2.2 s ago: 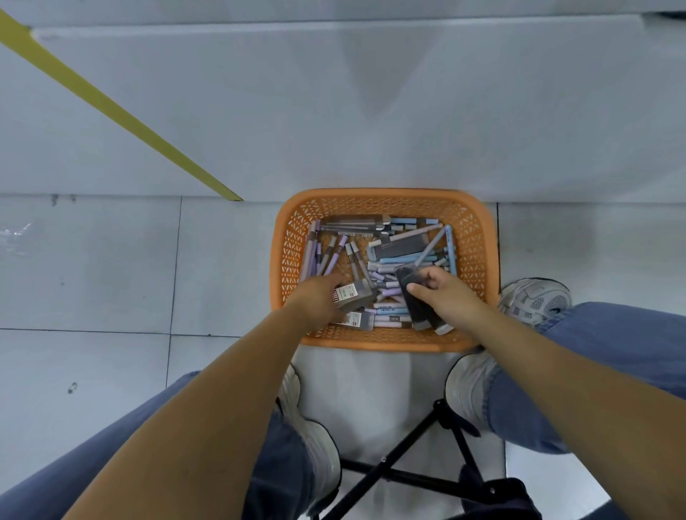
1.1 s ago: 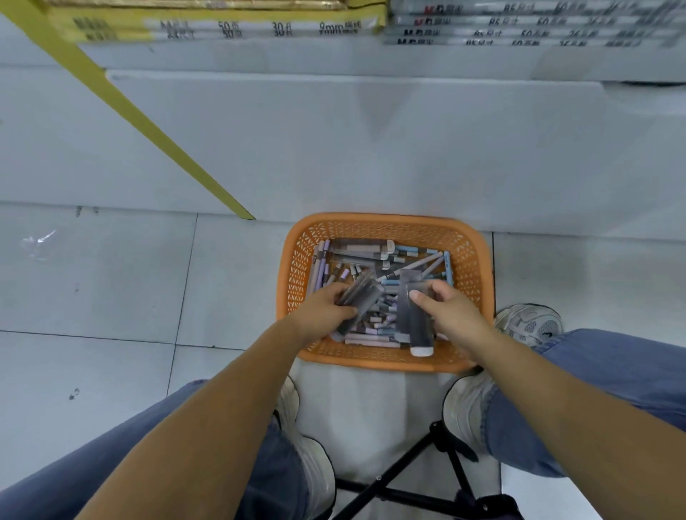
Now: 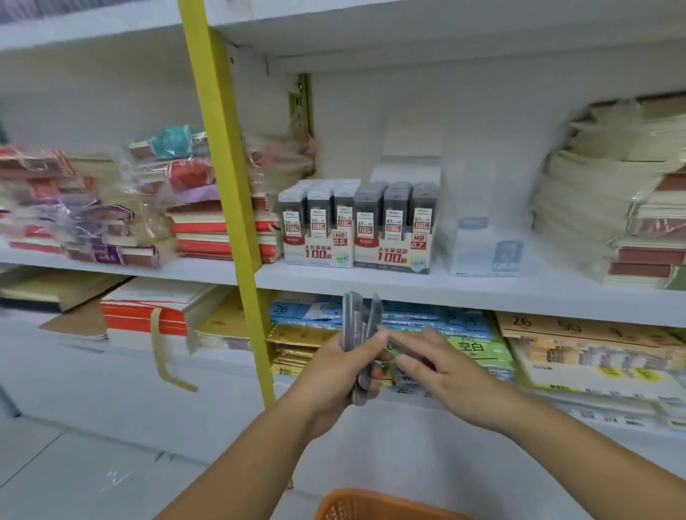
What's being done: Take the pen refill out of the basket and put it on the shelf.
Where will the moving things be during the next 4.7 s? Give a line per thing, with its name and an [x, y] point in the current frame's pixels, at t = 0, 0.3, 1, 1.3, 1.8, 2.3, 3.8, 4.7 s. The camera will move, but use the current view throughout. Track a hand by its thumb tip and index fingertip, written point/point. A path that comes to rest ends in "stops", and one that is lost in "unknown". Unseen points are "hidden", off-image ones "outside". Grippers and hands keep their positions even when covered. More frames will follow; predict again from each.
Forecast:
pencil lead refill case with white cap: [405, 350] [394, 352] [386, 271] [337, 180] [339, 207] [343, 212] stops
bunch of pencil lead refill cases: [359, 341] [341, 335] [311, 286] [286, 275] [274, 275] [291, 287] [330, 271] [307, 270]
dark pencil lead refill case: hidden hidden hidden hidden hidden [339, 276] [392, 219] [383, 217]
left hand: [390, 335]/[384, 350] [374, 341]/[361, 338] [338, 274]/[346, 282] [308, 272]/[307, 268] [287, 268]/[299, 256] [329, 299]/[325, 277] [340, 268]/[352, 263] [336, 273]/[333, 267]
right hand: [393, 353]/[377, 321] [381, 367]/[367, 320] [411, 261]/[413, 249] [347, 164]/[349, 151] [315, 202]/[313, 186] [347, 250]/[335, 230] [400, 208]/[398, 179] [364, 302]/[363, 285]

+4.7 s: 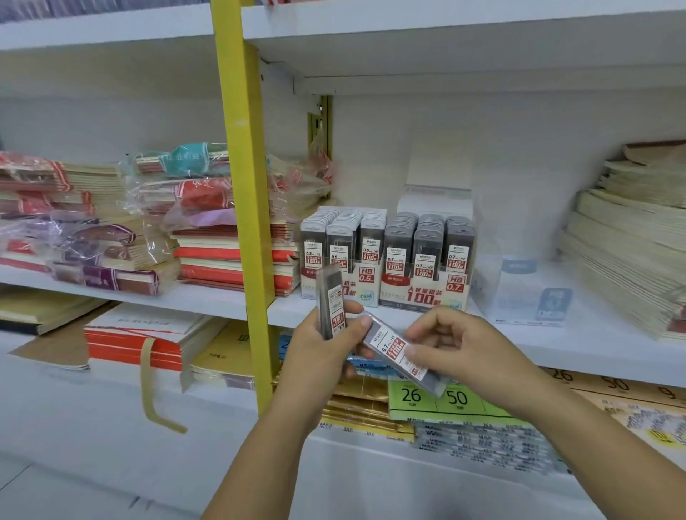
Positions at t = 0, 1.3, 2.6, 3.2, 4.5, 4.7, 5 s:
bunch of pencil lead refill cases: [332, 311] [372, 317] [368, 299] [405, 288] [477, 229] [482, 228] [458, 254]
dark pencil lead refill case: [401, 354] [429, 251] stops
dark pencil lead refill case: hidden [393, 317] [465, 243] [462, 254] hidden hidden hidden
left hand: [365, 315]/[361, 309] [395, 311]/[403, 306] [366, 296]/[381, 302] [391, 297]/[415, 310] [408, 311]/[402, 259] stops
right hand: [400, 353]/[401, 335] [400, 288]/[393, 260] [464, 235]/[477, 205] [460, 231]/[446, 217] [479, 221]/[478, 177] [484, 220]/[492, 175] [465, 246]/[466, 214]

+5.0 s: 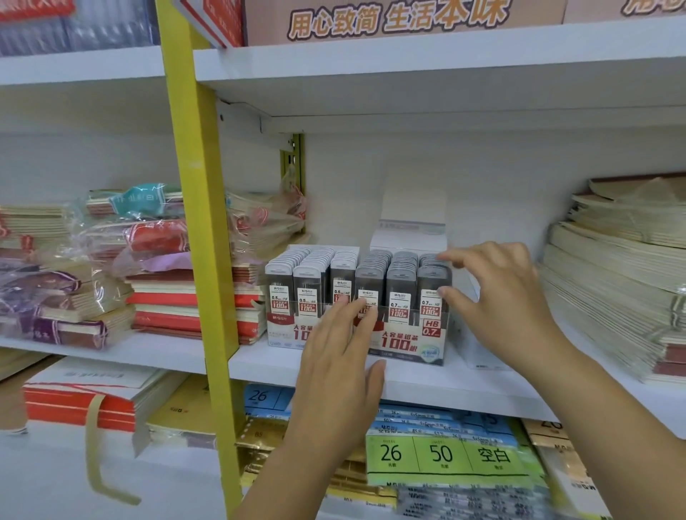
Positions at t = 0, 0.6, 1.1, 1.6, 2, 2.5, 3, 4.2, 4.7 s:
pencil lead refill case with white cap: hidden hidden hidden hidden outside outside outside [373, 439] [339, 272]
pencil lead refill case with white cap: hidden hidden hidden hidden hidden hidden outside [331, 419] [276, 355]
left hand: [381, 357]/[371, 303] [374, 375]/[371, 323] outside outside outside outside outside [346, 446]/[354, 427] [276, 353]/[287, 344]
right hand: [440, 286]/[439, 253] [460, 291]/[451, 263] outside outside outside outside outside [393, 411]/[389, 381] [355, 260]/[358, 243]

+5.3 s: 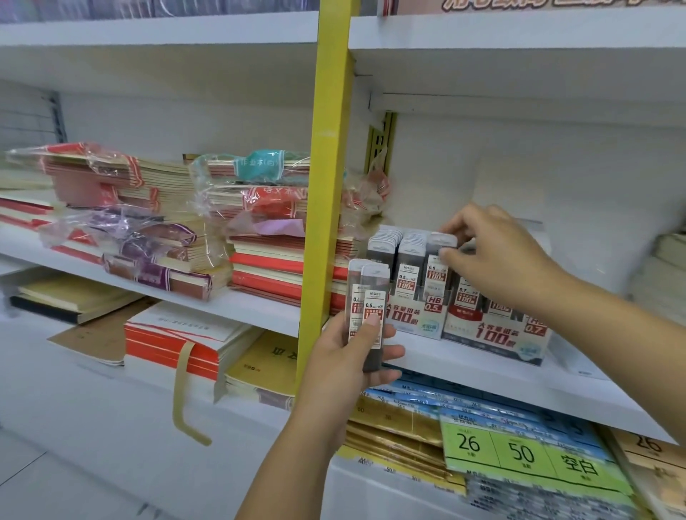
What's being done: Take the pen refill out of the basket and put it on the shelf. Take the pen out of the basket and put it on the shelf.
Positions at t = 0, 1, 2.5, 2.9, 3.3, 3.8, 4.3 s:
pencil lead refill case with white cap: [373, 313] [457, 240] hidden hidden hidden hidden hidden
pencil lead refill case with white cap: [355, 300] [378, 313] [438, 283] stops
left hand: [373, 311]/[381, 302] [381, 311]/[402, 312] [405, 330]/[387, 282] [430, 466]/[431, 418] outside outside outside
right hand: [434, 247]/[436, 234] [466, 213]/[463, 202] [443, 257]/[443, 242] [526, 391]/[509, 379] outside outside outside

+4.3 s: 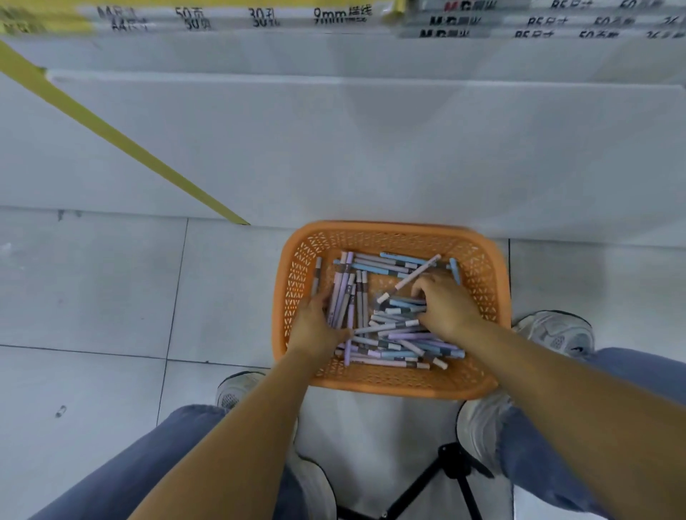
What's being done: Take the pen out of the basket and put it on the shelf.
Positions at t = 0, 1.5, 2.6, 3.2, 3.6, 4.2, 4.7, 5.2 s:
left hand: [352, 331]/[328, 288] [398, 261]/[424, 264] unknown
right hand: [420, 310]/[413, 294] [415, 242]/[425, 175] unknown

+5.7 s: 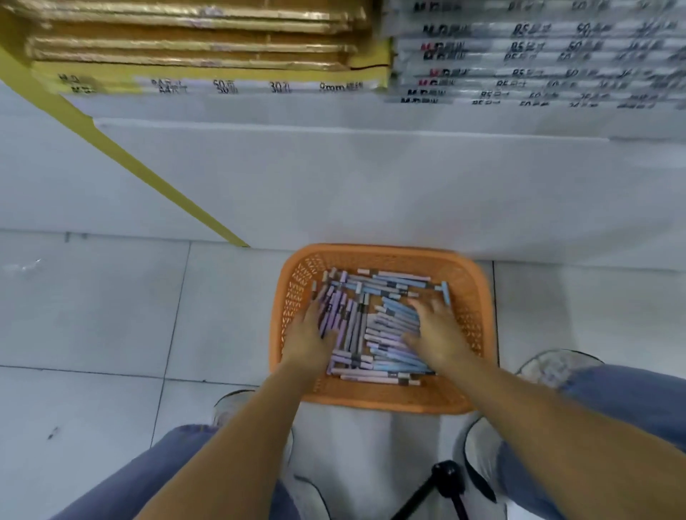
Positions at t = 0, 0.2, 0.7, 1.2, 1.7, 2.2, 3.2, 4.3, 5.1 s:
bunch of pastel pens: [338, 314] [340, 313] [340, 309] [342, 309] [353, 274] [406, 192] hidden hidden hidden
light blue pen: [399, 311] [397, 328] [398, 320] [402, 312] [424, 282] outside hidden hidden hidden
left hand: [333, 327]/[317, 296] [341, 328]/[319, 301] [336, 326]/[326, 310] [338, 325]/[327, 312] [390, 289]/[394, 295] [613, 246]/[606, 186] unknown
right hand: [401, 332]/[407, 297] [394, 340]/[407, 319] [402, 335]/[407, 326] [405, 325]/[409, 328] [402, 273]/[391, 264] [658, 76]/[541, 88] unknown

